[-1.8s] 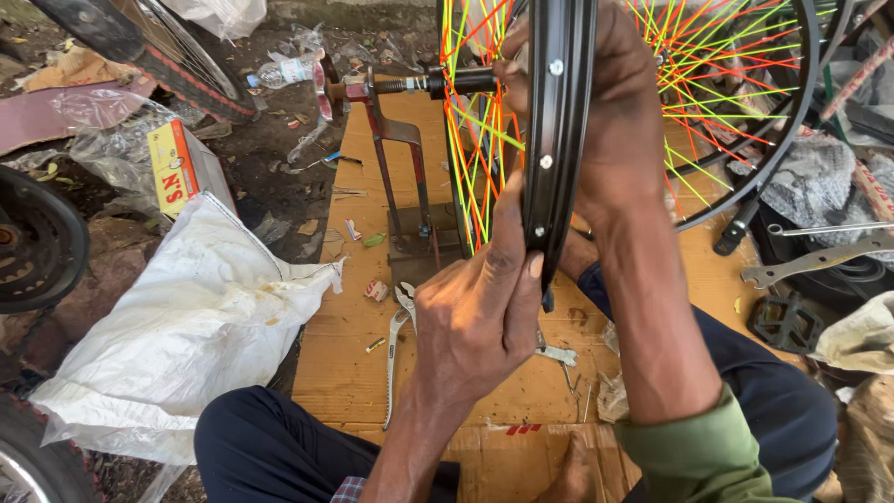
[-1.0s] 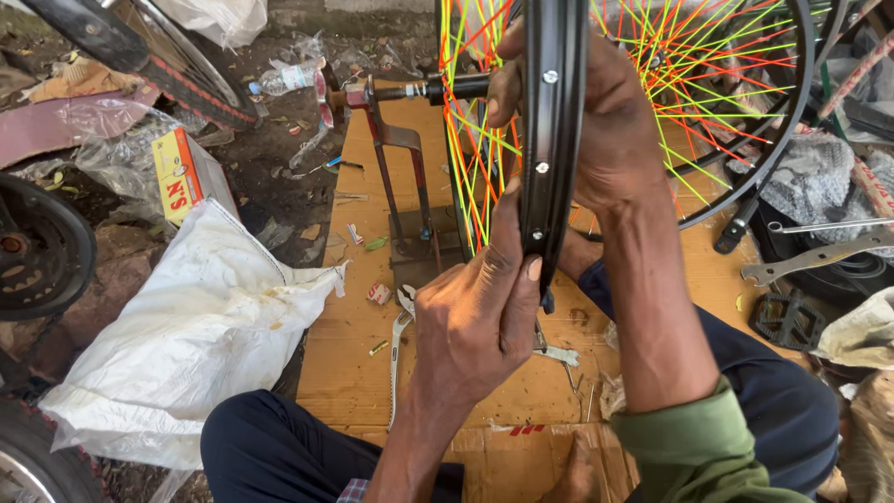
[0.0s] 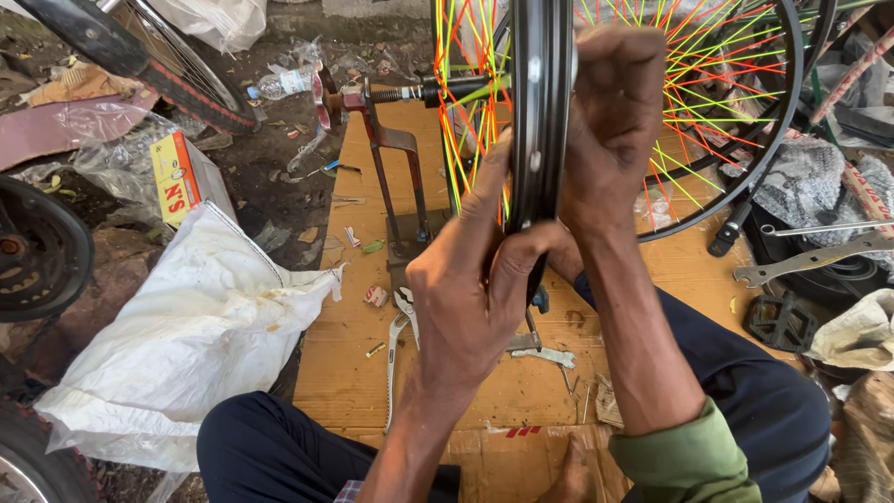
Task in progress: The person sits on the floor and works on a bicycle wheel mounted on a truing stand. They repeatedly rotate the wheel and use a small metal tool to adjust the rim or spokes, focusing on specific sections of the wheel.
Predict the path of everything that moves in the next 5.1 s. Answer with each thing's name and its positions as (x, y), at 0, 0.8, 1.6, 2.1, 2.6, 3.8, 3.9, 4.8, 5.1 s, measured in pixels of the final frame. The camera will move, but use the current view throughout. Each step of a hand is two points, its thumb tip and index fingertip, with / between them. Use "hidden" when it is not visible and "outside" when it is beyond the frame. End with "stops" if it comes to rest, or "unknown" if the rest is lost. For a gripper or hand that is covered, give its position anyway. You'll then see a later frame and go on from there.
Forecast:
small metal spoke wrench: (573, 64) hidden (508, 62) hidden hidden hidden hidden hidden hidden
left hand: (535, 230)/(484, 145) (530, 250)/(503, 175) (529, 255)/(505, 181) (526, 247)/(501, 173) (527, 243)/(501, 170) (533, 249)/(498, 172) (533, 249)/(501, 172) (529, 245)/(500, 167) (535, 248)/(474, 158)
right hand: (545, 96)/(577, 58) (505, 72)/(539, 4) (506, 62)/(552, 83) (549, 27)/(517, 51) (542, 15)/(582, 35) (538, 13)/(489, 16) (529, 29)/(502, 1) (513, 98)/(568, 70) (535, 73)/(573, 25)

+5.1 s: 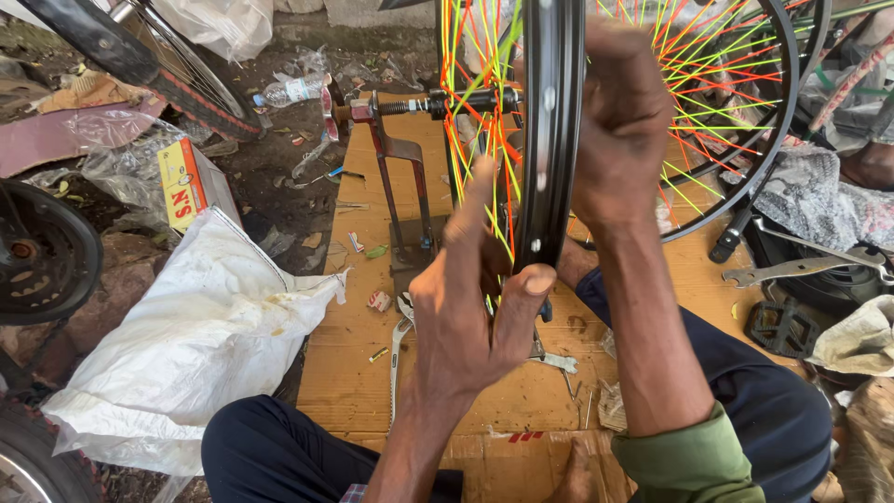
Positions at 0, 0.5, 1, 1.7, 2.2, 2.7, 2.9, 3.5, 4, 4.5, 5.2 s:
left hand: (537, 256)/(476, 168) (526, 268)/(501, 190) (526, 264)/(506, 184) (534, 199)/(493, 120) (541, 192)/(507, 104) (539, 199)/(500, 108) (543, 195)/(500, 105) (535, 254)/(504, 173) (531, 247)/(500, 162) (531, 255)/(504, 173) (535, 241)/(504, 166)
right hand: (535, 86)/(573, 40) (535, 13)/(512, 17) (499, 32)/(556, 42) (527, 116)/(546, 77) (531, 92)/(543, 85) (534, 124)/(575, 119) (526, 138)/(570, 138) (552, 80)/(530, 46) (522, 74)/(525, 15) (504, 86)/(549, 44) (518, 87)/(561, 82)

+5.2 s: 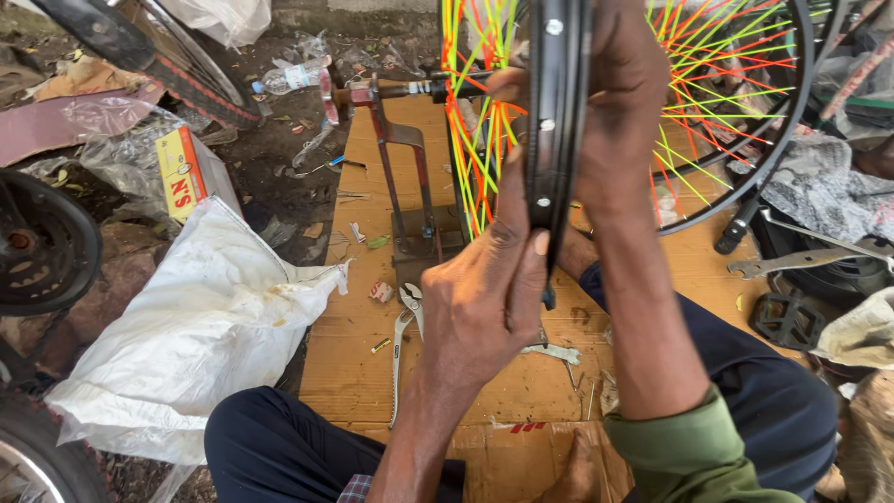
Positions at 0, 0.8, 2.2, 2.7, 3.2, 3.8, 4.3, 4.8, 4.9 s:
left hand: (537, 234)/(505, 157) (534, 237)/(503, 158) (545, 252)/(508, 171) (538, 211)/(498, 131) (538, 207)/(498, 127) (535, 215)/(500, 137) (555, 196)/(492, 111) (536, 241)/(505, 164) (536, 239)/(505, 161)
right hand: (520, 75)/(564, 69) (576, 33)/(520, 30) (535, 34)/outside (518, 90)/(528, 44) (522, 79)/(539, 18) (539, 81)/(573, 67) (537, 86)/(592, 54) (578, 59)/(509, 65) (577, 59)/(512, 54)

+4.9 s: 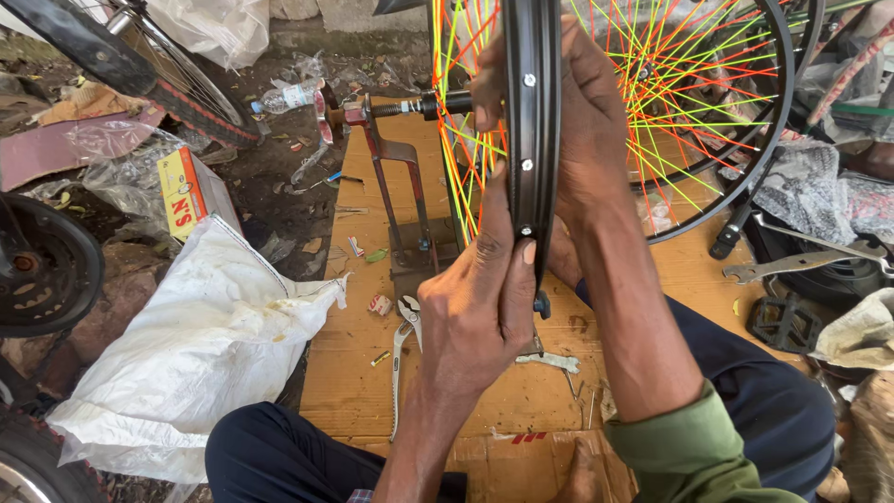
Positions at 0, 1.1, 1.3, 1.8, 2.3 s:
small metal spoke wrench: hidden (573, 46) (573, 44) (574, 36) (574, 28)
left hand: (525, 241)/(492, 164) (526, 223)/(459, 136) (529, 253)/(484, 173) (524, 246)/(493, 167) (520, 240)/(492, 169)
right hand: (559, 64)/(497, 60) (544, 84)/(585, 51) (507, 110)/(519, 64) (503, 84)/(525, 18) (529, 61)/(561, 69)

